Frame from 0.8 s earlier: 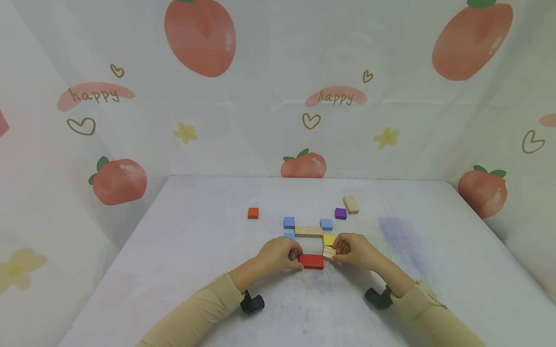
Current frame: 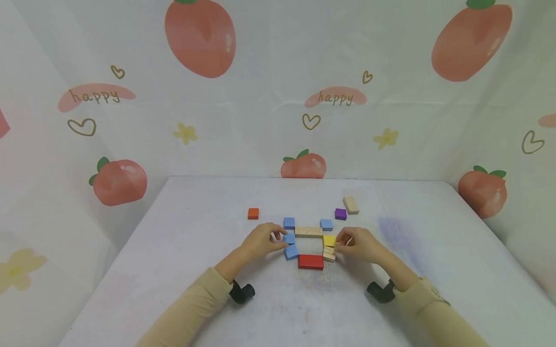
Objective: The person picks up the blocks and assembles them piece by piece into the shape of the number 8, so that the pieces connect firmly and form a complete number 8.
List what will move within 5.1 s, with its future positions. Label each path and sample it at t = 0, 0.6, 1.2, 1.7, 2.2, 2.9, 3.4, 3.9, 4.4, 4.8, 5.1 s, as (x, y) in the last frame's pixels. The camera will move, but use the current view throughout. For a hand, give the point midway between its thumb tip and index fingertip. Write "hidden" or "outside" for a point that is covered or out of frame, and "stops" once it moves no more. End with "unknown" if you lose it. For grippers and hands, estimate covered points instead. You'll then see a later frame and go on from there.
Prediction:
purple square block: (341, 214) (341, 214) (341, 214) (341, 214) (340, 213) (336, 212) (331, 211) (326, 211) (323, 213) stops
right hand: (335, 249) (343, 225) (344, 215) (344, 215) (341, 216) (337, 214) (332, 213) (326, 213) stops

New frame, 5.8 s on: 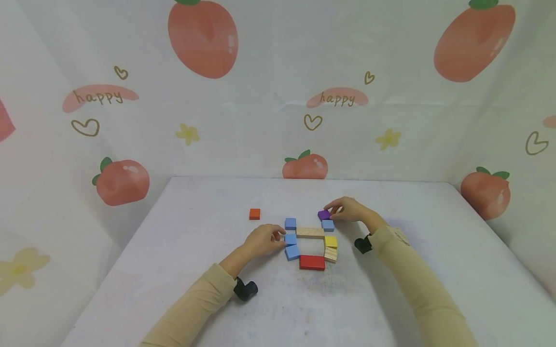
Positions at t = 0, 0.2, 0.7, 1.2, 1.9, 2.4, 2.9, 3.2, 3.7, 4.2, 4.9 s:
orange square block: (255, 214) (255, 214) (255, 214) (255, 214) (255, 214) (255, 214) (255, 214) (255, 214) (255, 212) (256, 211) (268, 211)
left hand: (283, 242) (283, 242) (283, 242) (269, 225) (245, 213) (245, 214) (246, 215) (247, 215) (247, 213) (249, 212) (261, 212)

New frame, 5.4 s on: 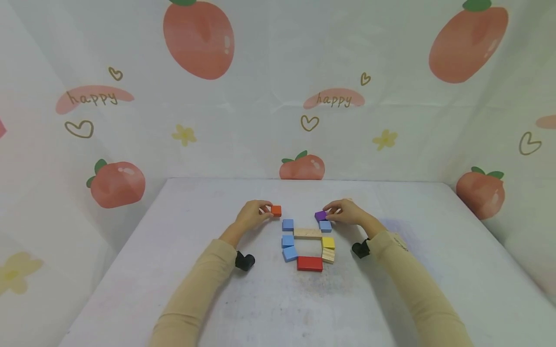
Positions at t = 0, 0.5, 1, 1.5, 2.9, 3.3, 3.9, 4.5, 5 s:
orange square block: (276, 211) (284, 211) (287, 212) stops
left hand: (270, 211) (278, 211) (282, 211) stops

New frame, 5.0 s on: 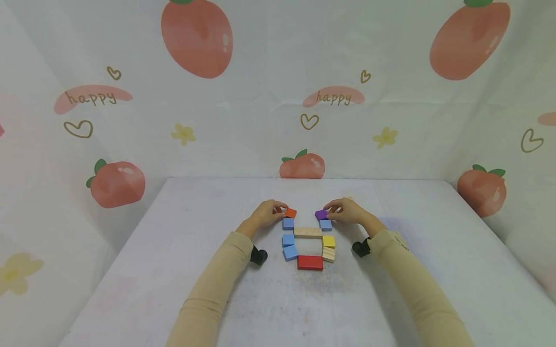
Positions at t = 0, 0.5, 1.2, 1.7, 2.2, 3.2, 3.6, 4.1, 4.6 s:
plain wooden rectangular block: hidden hidden hidden (349, 205) (349, 204) (345, 204) (340, 202) (333, 201) (322, 200)
right hand: (324, 215) (324, 215) (337, 207) (352, 205) (351, 209) (349, 206) (345, 204) (336, 203) (326, 201)

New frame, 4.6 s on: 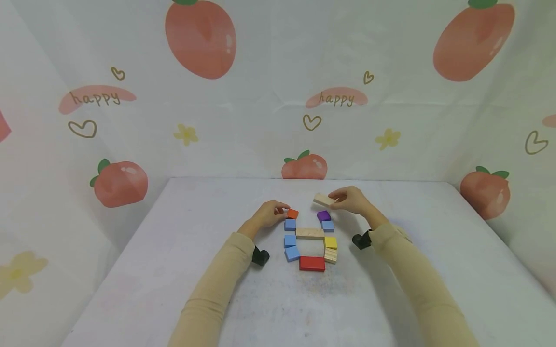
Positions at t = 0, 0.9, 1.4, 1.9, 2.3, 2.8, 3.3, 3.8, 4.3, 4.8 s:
plain wooden rectangular block: (324, 200) (310, 203) (308, 205) stops
right hand: (328, 202) (314, 204) (312, 205) (310, 207) stops

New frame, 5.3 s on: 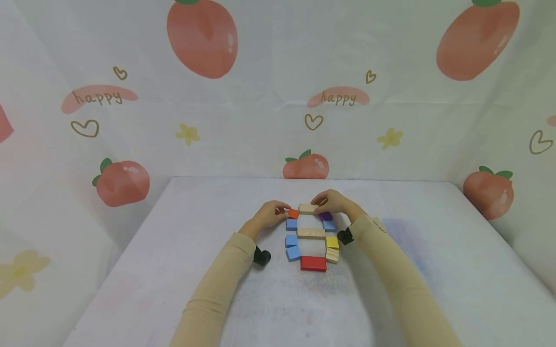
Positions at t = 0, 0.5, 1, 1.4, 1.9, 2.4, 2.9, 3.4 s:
right hand: (311, 209) (311, 209) (311, 208) (321, 208) (325, 215) stops

